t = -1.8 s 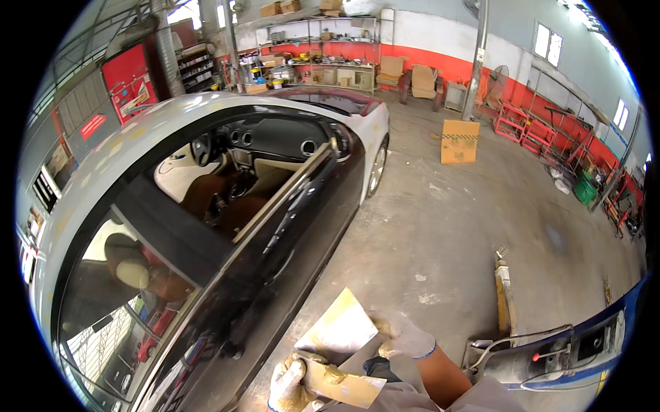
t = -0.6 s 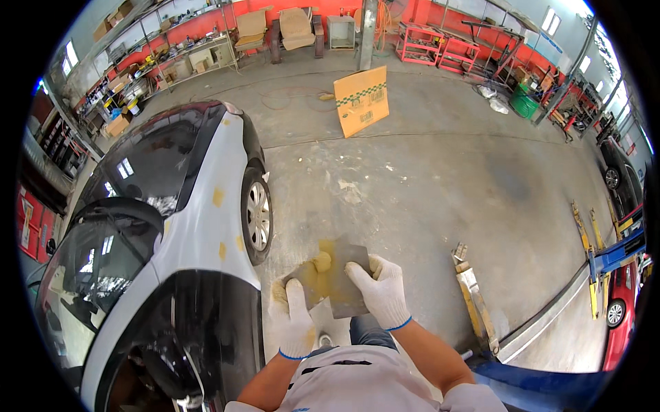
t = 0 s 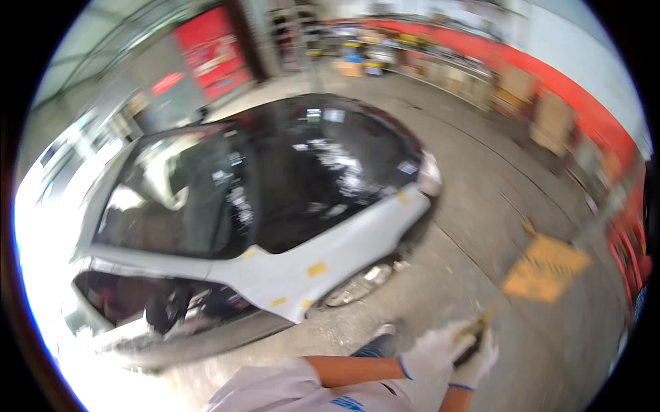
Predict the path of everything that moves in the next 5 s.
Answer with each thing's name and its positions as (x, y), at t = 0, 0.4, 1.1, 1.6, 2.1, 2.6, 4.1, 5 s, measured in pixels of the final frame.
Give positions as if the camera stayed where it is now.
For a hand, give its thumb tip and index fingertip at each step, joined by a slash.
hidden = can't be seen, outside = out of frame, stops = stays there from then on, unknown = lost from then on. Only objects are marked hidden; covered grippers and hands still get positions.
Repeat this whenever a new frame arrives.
putty-coated metal scraper: (476, 325) (505, 184) (484, 91) (453, 70) (414, 54) (370, 47) (332, 39) (338, 40)
metal scraper with yellow edge: (469, 348) hidden hidden (453, 61) (421, 52) (378, 45) (335, 42) (342, 38)
left hand: (466, 338)/(470, 318) (504, 192)/(499, 187) (490, 100)/(483, 96) (446, 67)/(445, 70) (407, 52)/(407, 53) (371, 43)/(376, 45) (332, 39)/(331, 39) (337, 39)/(337, 40)
right hand: (488, 327)/(482, 323) (507, 194)/(499, 195) (488, 97)/(484, 102) (455, 60)/(453, 58) (423, 53)/(420, 53) (377, 42)/(376, 45) (336, 40)/(335, 41) (343, 37)/(343, 37)

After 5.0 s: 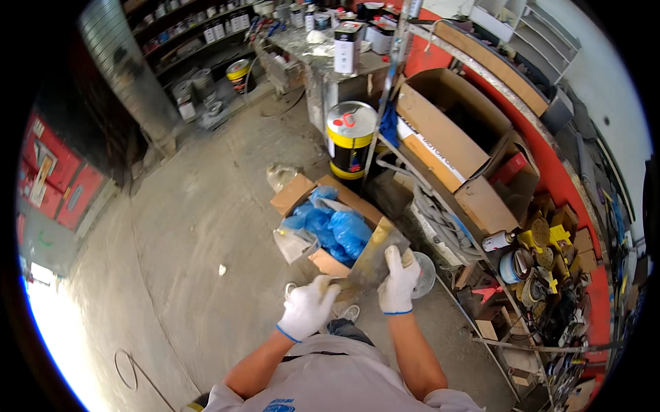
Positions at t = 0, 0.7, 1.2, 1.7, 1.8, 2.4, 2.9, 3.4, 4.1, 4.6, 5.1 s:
putty-coated metal scraper: (336, 289) (312, 217) (312, 213) (322, 224) (340, 228) (420, 347) outside outside outside outside outside
metal scraper with yellow edge: (376, 257) (331, 199) (320, 185) (351, 231) (351, 240) (404, 382) outside outside outside outside outside
left hand: (335, 289)/(329, 282) (299, 198)/(301, 202) (301, 200)/(304, 204) (306, 221)/(311, 223) (326, 234)/(334, 229) (407, 369)/(413, 359) outside outside outside outside outside
right hand: (391, 250)/(388, 243) (339, 213)/(336, 201) (326, 193)/(324, 183) (360, 221)/(360, 221) (360, 232)/(363, 231) (408, 380)/(413, 376) outside outside outside outside outside

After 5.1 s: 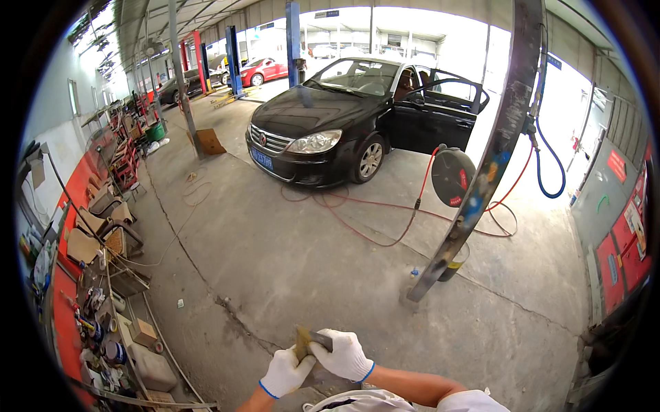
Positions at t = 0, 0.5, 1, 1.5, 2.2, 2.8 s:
putty-coated metal scraper: (301, 345) (288, 323) (302, 347) (289, 331) (310, 359) (311, 348)
left hand: (313, 358)/(311, 354) (299, 330)/(299, 341) (314, 357)/(310, 357) (296, 335)/(292, 323) (313, 352)/(318, 352) (315, 355)/(313, 344)
right hand: (315, 344)/(316, 337) (322, 328)/(321, 326) (320, 340)/(319, 335) (319, 328)/(319, 327) (319, 340)/(319, 334) (326, 330)/(326, 328)

